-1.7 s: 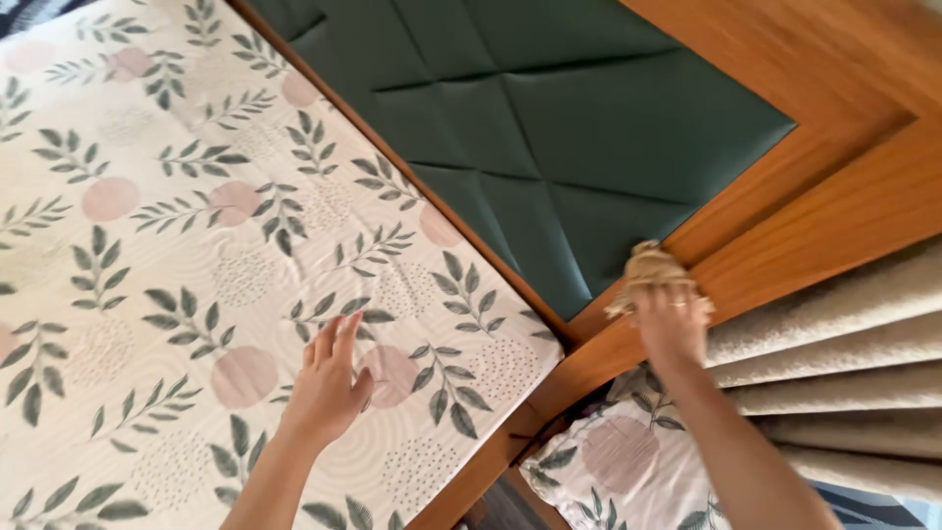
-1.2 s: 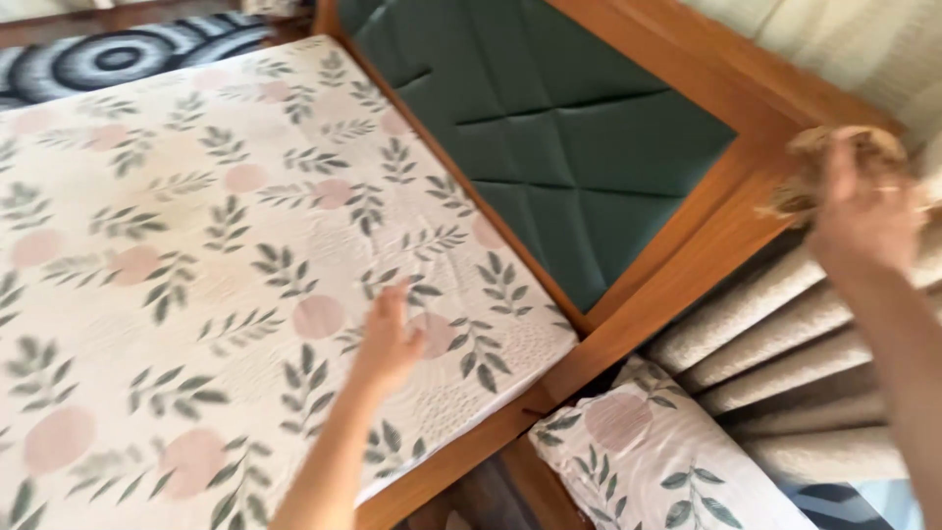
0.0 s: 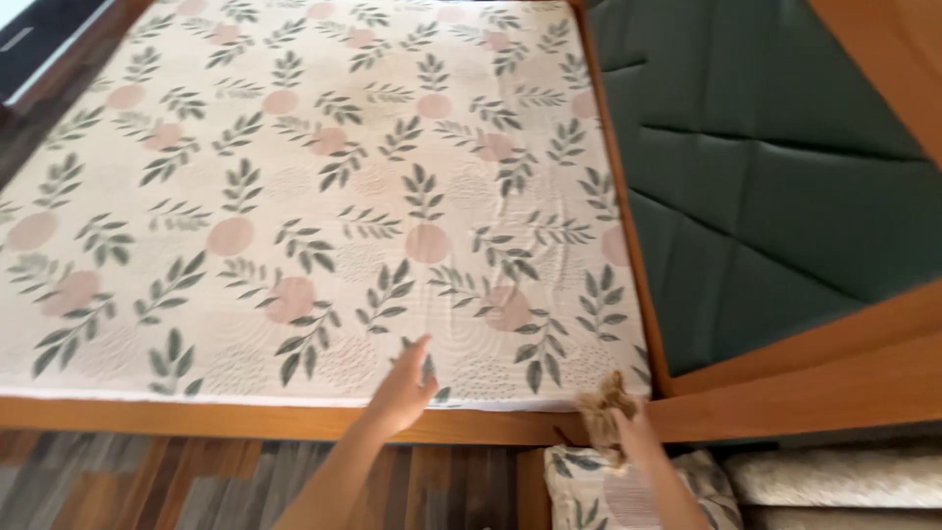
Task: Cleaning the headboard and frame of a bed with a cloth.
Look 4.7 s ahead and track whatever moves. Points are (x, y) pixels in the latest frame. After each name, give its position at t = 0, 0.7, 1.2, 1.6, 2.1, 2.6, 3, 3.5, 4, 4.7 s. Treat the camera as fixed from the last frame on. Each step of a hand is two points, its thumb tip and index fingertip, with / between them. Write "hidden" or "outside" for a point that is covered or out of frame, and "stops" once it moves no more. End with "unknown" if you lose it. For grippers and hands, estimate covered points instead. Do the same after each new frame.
tan cleaning cloth: (606, 412) (374, 487) outside outside (471, 464) (493, 401) (473, 389) (536, 394) (471, 385) (537, 384)
left hand: (436, 381)/(425, 338) (297, 474)/(305, 465) (209, 503)/(229, 492) (301, 497)/(361, 493) (430, 449)/(465, 471) (403, 361)/(396, 364) (431, 365)/(399, 356) (435, 355)/(407, 347) (434, 346)/(405, 339) (436, 344)/(408, 336)
right hand: (612, 406)/(619, 400) (455, 489)/(443, 478) outside outside (510, 469)/(477, 443) (503, 401)/(497, 402) (439, 403)/(446, 389) (503, 374)/(525, 372) (429, 384)/(448, 374) (538, 376)/(554, 370)

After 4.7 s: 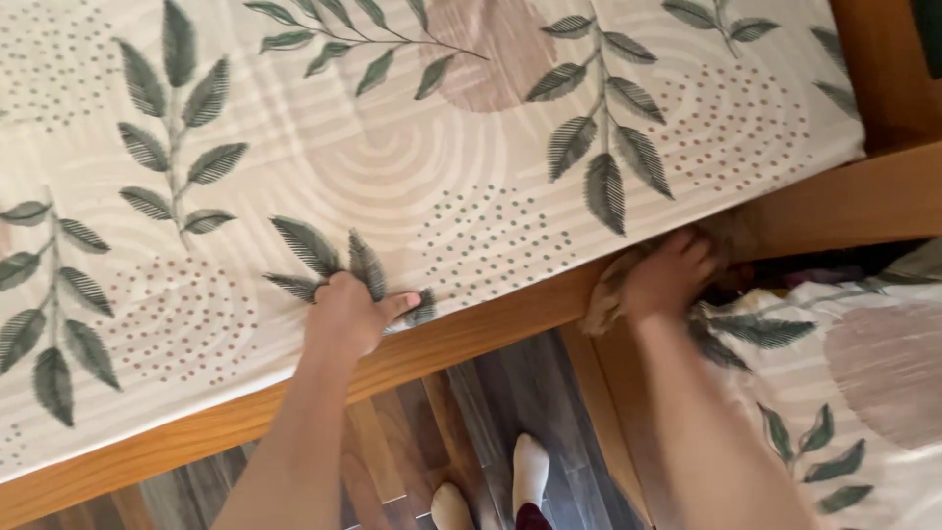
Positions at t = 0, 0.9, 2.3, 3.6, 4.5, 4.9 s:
tan cleaning cloth: (640, 277) (640, 269) (473, 329) (208, 434) (341, 383) (61, 483)
left hand: (419, 300)/(346, 299) (409, 291)/(342, 294) (89, 408)/outside (4, 475)/outside (10, 463)/outside outside
right hand: (638, 260)/(669, 237) (666, 245)/(696, 230) (457, 367)/(463, 355) (219, 475)/(178, 456) (350, 418)/(319, 397) (79, 525)/(43, 498)

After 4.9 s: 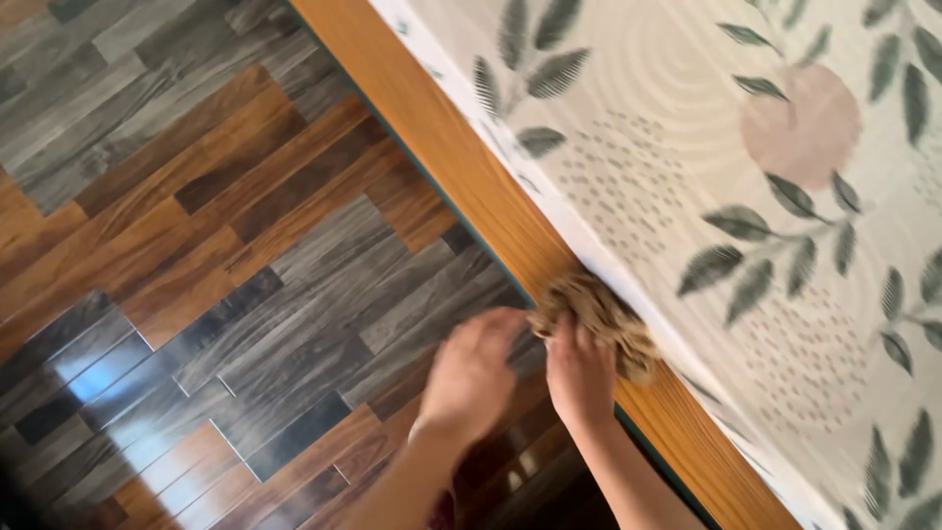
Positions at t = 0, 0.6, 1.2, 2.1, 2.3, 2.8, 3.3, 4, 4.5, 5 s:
tan cleaning cloth: (593, 321) (594, 331) (623, 304) (518, 293) (544, 266) (554, 352) (630, 336) (631, 326) (586, 294) (554, 250)
left hand: (503, 360)/(525, 310) (416, 305)/(419, 253) (440, 304)/(444, 249) (393, 313)/(386, 284) (395, 323)/(388, 287) (402, 307)/(398, 272) (401, 303)/(394, 267) (400, 311)/(390, 272) (397, 297)/(388, 260) (358, 273)/(347, 235)
right hand: (551, 338)/(569, 305) (562, 355)/(569, 320) (583, 323)/(607, 289) (545, 264)/(529, 258) (556, 273)/(564, 279) (594, 295)/(609, 303) (734, 315)/(718, 315) (602, 352)/(603, 308) (559, 326)/(562, 280) (531, 282)/(532, 233)

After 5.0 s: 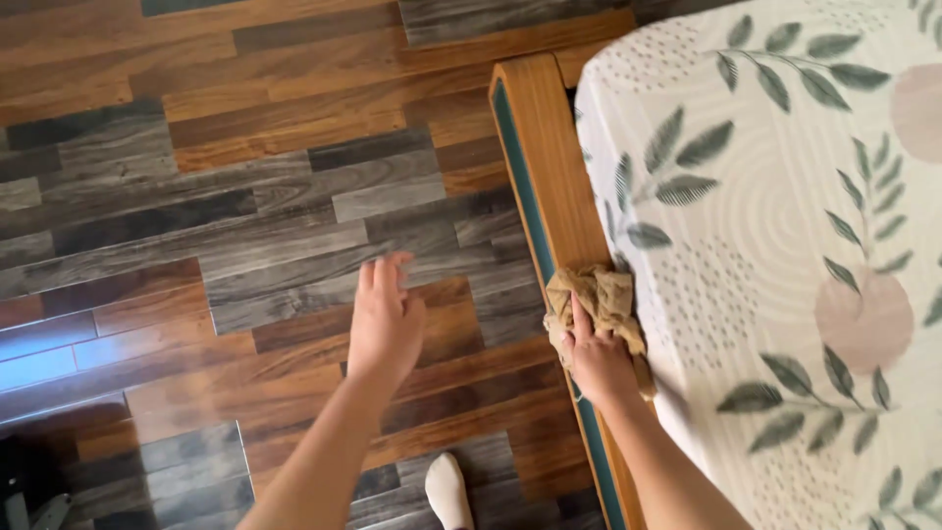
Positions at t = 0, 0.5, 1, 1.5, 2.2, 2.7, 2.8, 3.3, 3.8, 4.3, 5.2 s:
tan cleaning cloth: (596, 314) (562, 273) (550, 280) (553, 240) (508, 187) (584, 250) (576, 271) (526, 311) (611, 317) (542, 244) (582, 382)
left hand: (409, 301)/(408, 259) (390, 279)/(393, 234) (393, 264)/(399, 220) (386, 277)/(388, 233) (361, 318)/(359, 264) (411, 318)/(413, 268) (445, 334)/(443, 271) (501, 285)/(523, 271) (493, 248)/(483, 216) (454, 209)/(452, 191) (448, 207)/(443, 189)
right hand: (564, 335)/(580, 290) (530, 292)/(551, 249) (511, 293)/(537, 255) (522, 211)/(534, 219) (558, 190)/(561, 188) (680, 216)/(656, 216) (674, 223)/(634, 217) (630, 316)/(616, 302) (608, 321)/(638, 309) (513, 268)/(527, 235) (563, 401)/(570, 367)

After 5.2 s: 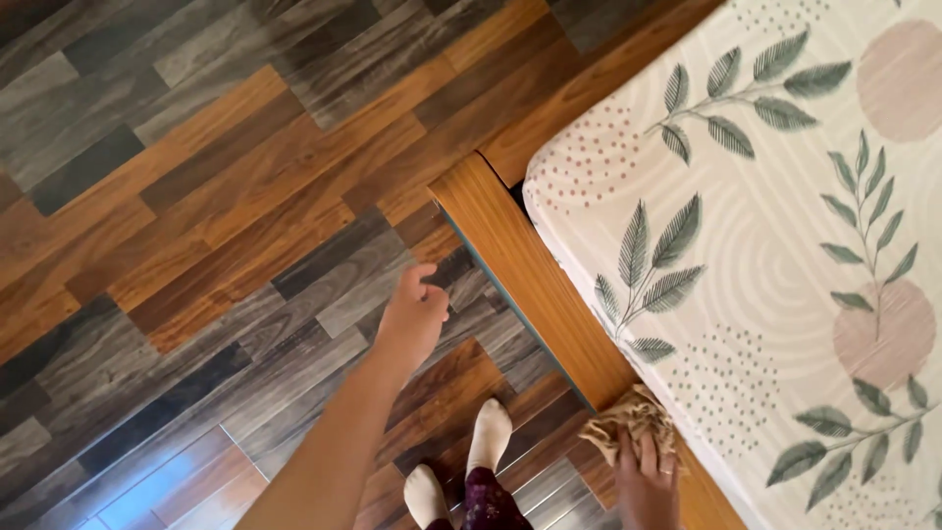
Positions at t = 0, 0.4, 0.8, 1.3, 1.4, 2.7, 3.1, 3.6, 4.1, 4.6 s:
tan cleaning cloth: (633, 427) (495, 200) (613, 423) (627, 389) (618, 361) outside outside outside outside outside
left hand: (442, 294)/(432, 268) (442, 290)/(433, 265) (490, 317)/(484, 292) (555, 358)/(556, 335) (574, 349)/(576, 333) outside outside/(816, 511) (756, 518)/(811, 485) (774, 498)/(788, 471) (733, 525)/(773, 487)
right hand: (618, 453)/(616, 413) (494, 249)/(483, 201) (617, 474)/(610, 434) (596, 420)/(622, 399) (577, 381)/(611, 347) outside outside outside outside outside

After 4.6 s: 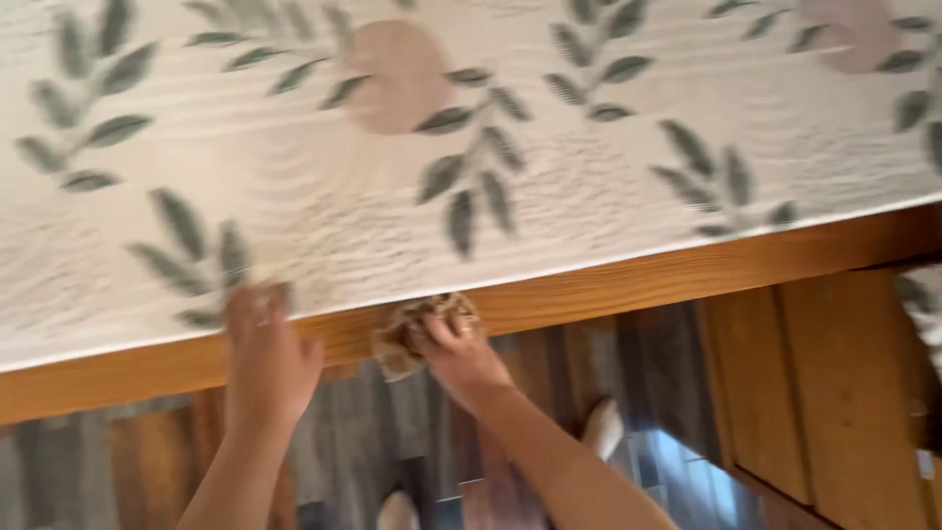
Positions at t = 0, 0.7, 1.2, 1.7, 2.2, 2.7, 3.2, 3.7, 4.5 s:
tan cleaning cloth: (422, 330) (763, 272) (631, 351) (847, 283) (677, 326) (857, 259) (707, 323) (569, 396) (461, 382)
left hand: (314, 330)/(281, 282) (664, 274)/(618, 214) (667, 312)/(627, 218) (669, 315)/(629, 220) (669, 312)/(627, 223) (668, 315)/(627, 224) (661, 318)/(621, 227) (542, 354)/(531, 309) (403, 448)/(378, 405)
right hand: (436, 359)/(413, 324) (752, 310)/(744, 286) (649, 386)/(636, 361) (864, 292)/(840, 271) (676, 359)/(677, 337) (841, 272)/(850, 248) (686, 346)/(692, 317) (637, 402)/(624, 366) (482, 400)/(473, 364)

